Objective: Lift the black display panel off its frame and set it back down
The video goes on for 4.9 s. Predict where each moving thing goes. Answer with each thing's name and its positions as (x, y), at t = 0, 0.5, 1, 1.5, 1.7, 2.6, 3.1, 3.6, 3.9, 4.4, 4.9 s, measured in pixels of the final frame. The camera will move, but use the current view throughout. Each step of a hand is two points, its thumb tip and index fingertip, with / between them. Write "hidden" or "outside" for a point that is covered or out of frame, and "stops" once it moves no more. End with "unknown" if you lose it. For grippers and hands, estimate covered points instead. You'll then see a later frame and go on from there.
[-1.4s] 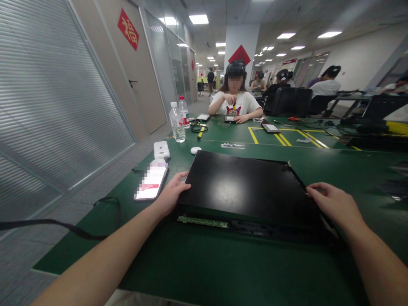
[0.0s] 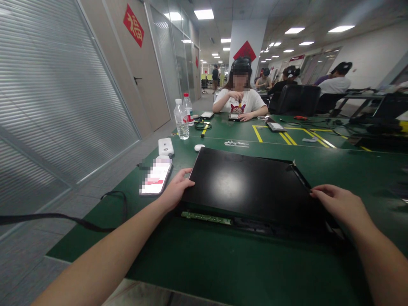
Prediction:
left hand: (196, 183)/(196, 170) (199, 179)/(197, 168) (199, 186)/(196, 173) (200, 191)/(197, 179) (200, 191)/(197, 179) (200, 193)/(196, 180) (200, 195)/(200, 179) (198, 211)/(208, 195) (198, 210)/(210, 199) (198, 210)/(208, 203) (201, 201)/(207, 194)
right hand: (313, 190)/(312, 193) (314, 190)/(312, 193) (314, 190)/(311, 193) (314, 190)/(312, 193) (314, 191)/(312, 193) (314, 190)/(313, 194) (314, 189)/(313, 192) (303, 194)/(296, 187) (301, 194)/(295, 190) (301, 195)/(295, 191) (304, 193)/(299, 189)

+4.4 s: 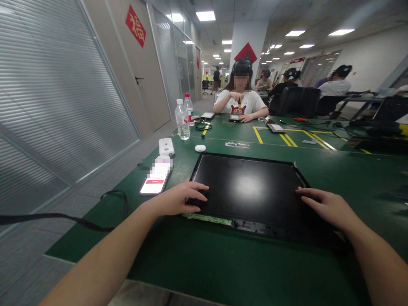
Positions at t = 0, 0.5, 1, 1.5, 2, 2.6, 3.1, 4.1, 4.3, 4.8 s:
black display panel: (252, 190) (252, 190) (252, 190) (252, 189) (251, 184) (252, 186) (251, 184) (253, 184) (253, 184) (254, 179)
left hand: (198, 210)/(209, 203) (202, 201)/(207, 194) (194, 186)/(192, 179) (191, 181)/(195, 177) (192, 178)/(192, 170) (196, 181)/(187, 168) (198, 176)/(198, 168) (198, 179)/(201, 165) (199, 179)/(200, 165) (199, 178)/(200, 161)
right hand: (302, 196)/(295, 192) (304, 194)/(299, 191) (313, 194)/(313, 192) (313, 194)/(311, 192) (313, 196)/(311, 191) (316, 197)/(312, 192) (316, 197)/(311, 192) (315, 196)/(311, 192) (315, 196)/(310, 192) (314, 188)/(309, 187)

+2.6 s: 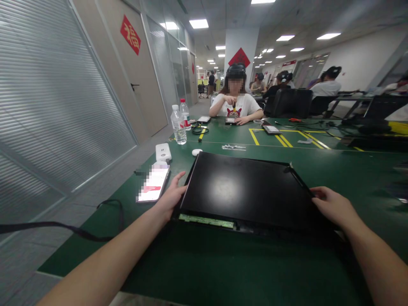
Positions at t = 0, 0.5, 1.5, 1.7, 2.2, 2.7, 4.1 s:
black display panel: (249, 190) (248, 188) (249, 187) (250, 187) (251, 183) (252, 180) hidden
left hand: (193, 186)/(185, 173) (196, 182)/(196, 173) (196, 185)/(198, 170) (196, 185)/(197, 170) (196, 184)/(197, 166) (194, 183)/(195, 164) (208, 234)/(216, 202)
right hand: (314, 197)/(310, 192) (313, 197)/(308, 192) (312, 196)/(308, 192) (312, 196)/(308, 192) (310, 188)/(306, 187) (309, 188)/(308, 186) unknown

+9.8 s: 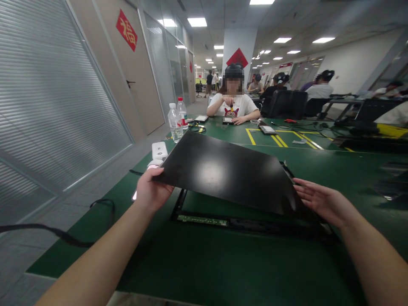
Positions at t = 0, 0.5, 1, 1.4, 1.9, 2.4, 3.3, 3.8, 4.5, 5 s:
black display panel: (229, 172) (238, 175) (244, 180) (245, 181) (245, 183) (244, 183) (244, 184) (244, 185) (244, 187) (244, 190)
left hand: (164, 170)/(170, 154) (180, 177)/(186, 160) (185, 181)/(191, 165) (187, 183)/(194, 167) (188, 185)/(195, 169) (189, 177)/(193, 169) (188, 183)/(189, 174) (191, 178)/(192, 171) (192, 184)/(191, 175) (193, 189)/(193, 180)
right hand: (303, 187)/(294, 180) (305, 187)/(304, 183) (308, 190)/(308, 186) (307, 190)/(308, 187) (306, 189)/(306, 188) (304, 190)/(303, 192) stops

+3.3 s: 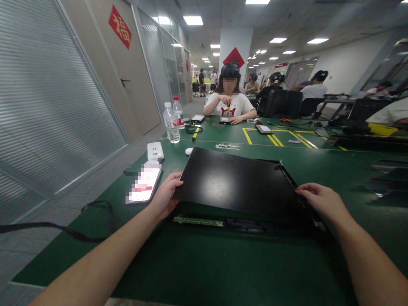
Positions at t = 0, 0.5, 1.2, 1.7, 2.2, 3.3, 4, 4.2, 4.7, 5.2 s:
left hand: (184, 184)/(185, 174) (187, 179)/(188, 172) (188, 185)/(187, 176) (190, 190)/(189, 180) (187, 190)/(189, 182) (191, 199)/(191, 181) (186, 215)/(198, 200) (186, 214)/(198, 204) (186, 214)/(198, 206) (190, 199)/(195, 189)
right hand: (298, 190)/(297, 192) (298, 190)/(298, 192) (299, 190)/(298, 193) (299, 191)/(299, 192) (301, 190)/(298, 191) (300, 190)/(299, 191) (290, 193)/(285, 189) (290, 193)/(285, 190) (290, 193)/(286, 190) (293, 191)/(290, 188)

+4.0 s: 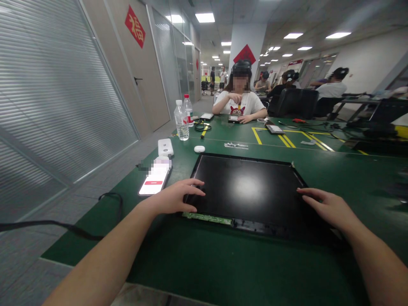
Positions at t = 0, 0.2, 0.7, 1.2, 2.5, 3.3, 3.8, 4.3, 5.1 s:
left hand: (195, 210)/(207, 197) (195, 210)/(207, 201) (195, 210)/(207, 203) (199, 195)/(204, 186) (191, 177)/(195, 170) (193, 179)/(191, 169) (195, 177)/(191, 170) (197, 179)/(194, 169) (197, 177)/(199, 169)
right hand: (302, 197)/(297, 192) (302, 196)/(297, 193) (303, 196)/(297, 193) (306, 194)/(302, 191) (313, 196)/(311, 194) (312, 196)/(311, 195) (313, 196)/(311, 194) (311, 197)/(309, 193) (313, 198)/(307, 192)

